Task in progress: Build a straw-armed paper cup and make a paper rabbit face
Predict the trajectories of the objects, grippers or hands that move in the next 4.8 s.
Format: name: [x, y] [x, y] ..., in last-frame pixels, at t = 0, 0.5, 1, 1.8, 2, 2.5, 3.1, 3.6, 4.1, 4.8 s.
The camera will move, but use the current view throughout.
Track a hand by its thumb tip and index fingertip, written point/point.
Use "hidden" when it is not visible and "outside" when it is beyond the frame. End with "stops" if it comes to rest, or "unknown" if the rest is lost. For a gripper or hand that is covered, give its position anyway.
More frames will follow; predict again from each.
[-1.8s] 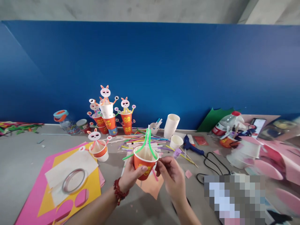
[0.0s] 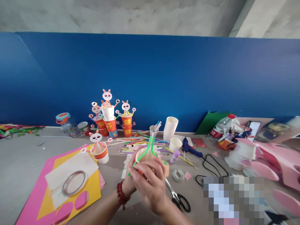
red paper cup: [145, 163] [147, 163] [145, 163] [149, 167] [147, 165] [145, 164] [150, 167] [150, 167] [147, 165] [142, 159]
bundle of green bendy straws: [148, 147] [148, 149] [146, 149] [154, 149] [151, 148] [147, 146] [156, 151] [156, 149] [151, 146] [142, 139]

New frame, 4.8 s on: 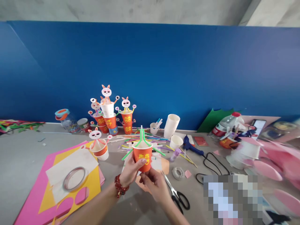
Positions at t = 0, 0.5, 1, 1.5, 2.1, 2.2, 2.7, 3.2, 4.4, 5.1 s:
red paper cup: [142, 157] [143, 157] [143, 158] [144, 158] [145, 160] [144, 161] [142, 163] [142, 162] [147, 168] [145, 164]
bundle of green bendy straws: [142, 137] [142, 137] [143, 140] [144, 141] [147, 140] [144, 142] [142, 147] [141, 149] [147, 156] [146, 153]
left hand: [145, 158]/[144, 151] [145, 160]/[145, 152] [145, 162]/[144, 153] [146, 165]/[146, 154] [121, 158]/[136, 134] [113, 146]/[137, 132] [145, 169]/[149, 140] [144, 159]/[148, 142] [151, 182]/[148, 131] [149, 174]/[143, 127]
right hand: [141, 172]/[142, 179] [142, 175]/[143, 183] [141, 179]/[141, 187] [140, 179]/[141, 186] [143, 176]/[141, 183] [143, 176]/[142, 184] [143, 178]/[142, 184] [141, 179]/[141, 187] [144, 178]/[143, 184] [145, 178]/[142, 182]

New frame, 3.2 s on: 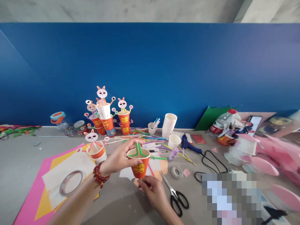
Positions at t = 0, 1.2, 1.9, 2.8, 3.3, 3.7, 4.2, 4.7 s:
red paper cup: [139, 163] [144, 169] [142, 166] [140, 164] [141, 166] [143, 170] [142, 177] [142, 174]
bundle of green bendy straws: [139, 149] [145, 156] [143, 154] [144, 152] [147, 156] [150, 160] [145, 162] [140, 158]
left hand: [141, 161]/[144, 143] [147, 184]/[143, 132] [145, 176]/[137, 128] [142, 171]/[131, 124] [144, 179]/[136, 130] [146, 184]/[142, 136] [152, 163]/[154, 165] [144, 154]/[147, 159]
right hand: [139, 180]/[139, 188] [142, 179]/[141, 185] [143, 179]/[140, 184] [141, 176]/[139, 181] [141, 176]/[139, 179] [141, 184]/[140, 169] [141, 189]/[137, 173] [140, 185]/[138, 169]

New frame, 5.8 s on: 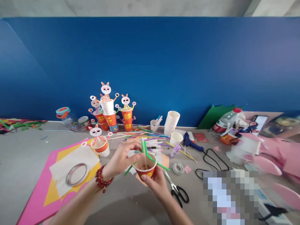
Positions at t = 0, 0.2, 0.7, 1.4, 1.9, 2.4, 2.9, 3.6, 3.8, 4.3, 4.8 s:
red paper cup: [145, 167] [145, 167] [145, 166] [150, 163] [148, 164] [148, 165] [143, 162] [142, 165] stops
left hand: [142, 153]/[144, 153] [141, 152]/[144, 154] [146, 153]/[148, 151] [144, 159]/[144, 142] [142, 169]/[142, 155] [147, 171]/[149, 165] [143, 167]/[146, 171] [142, 170]/[145, 177] [143, 171]/[146, 178] [145, 173]/[148, 178] [145, 171]/[148, 177]
right hand: [141, 175]/[142, 162] [142, 174]/[143, 162] [142, 172]/[143, 160] [146, 170]/[147, 159] [147, 173]/[146, 163] [142, 170]/[144, 157] [153, 172]/[156, 157] [154, 172]/[151, 170] [153, 171]/[151, 173] [156, 171]/[154, 173] [152, 169]/[149, 160]

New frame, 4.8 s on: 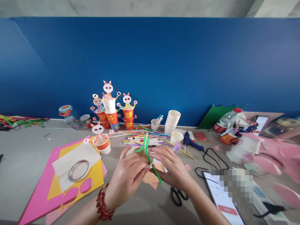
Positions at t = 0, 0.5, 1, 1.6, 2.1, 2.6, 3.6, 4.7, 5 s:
red paper cup: [144, 161] [144, 161] [143, 170] [142, 171] [142, 173] [143, 172] [143, 172] [145, 161] [145, 162]
bundle of green bendy straws: [146, 146] [147, 149] [141, 153] [142, 154] [144, 156] [141, 151] [140, 150] [137, 167] [134, 167]
left hand: [146, 167]/[149, 173] [150, 170]/[143, 144] [146, 158]/[146, 158] [147, 159]/[147, 160] [149, 161]/[148, 163] [146, 157]/[147, 153] [146, 155]/[146, 154] [145, 166]/[146, 163] [142, 165]/[143, 164]
right hand: [152, 165]/[150, 156] [151, 171]/[149, 161] [152, 170]/[149, 165] [153, 172]/[152, 169] [153, 173]/[152, 169] [153, 171]/[152, 171] [154, 172]/[153, 171] [153, 171]/[154, 176] [153, 172]/[155, 177]

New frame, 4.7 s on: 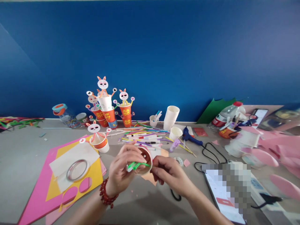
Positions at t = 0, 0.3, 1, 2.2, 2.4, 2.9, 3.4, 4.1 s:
red paper cup: [143, 160] [143, 161] [144, 161] [147, 162] [147, 162] [147, 160] [145, 157] [142, 168]
bundle of green bendy straws: [135, 166] [132, 167] [133, 167] [142, 175] [141, 173] [142, 172] [139, 152] [138, 149]
left hand: [143, 166]/[144, 163] [141, 165]/[141, 164] [141, 164]/[143, 163] [148, 169]/[150, 167] [147, 168]/[150, 166] [147, 166]/[149, 163] [143, 154]/[143, 154] [143, 153]/[144, 150]
right hand: [152, 170]/[153, 175] [152, 171]/[154, 175] [151, 170]/[152, 177] [157, 169]/[155, 177] [157, 170]/[154, 176] [156, 166]/[154, 173] [161, 168]/[155, 157] [154, 170]/[146, 162]

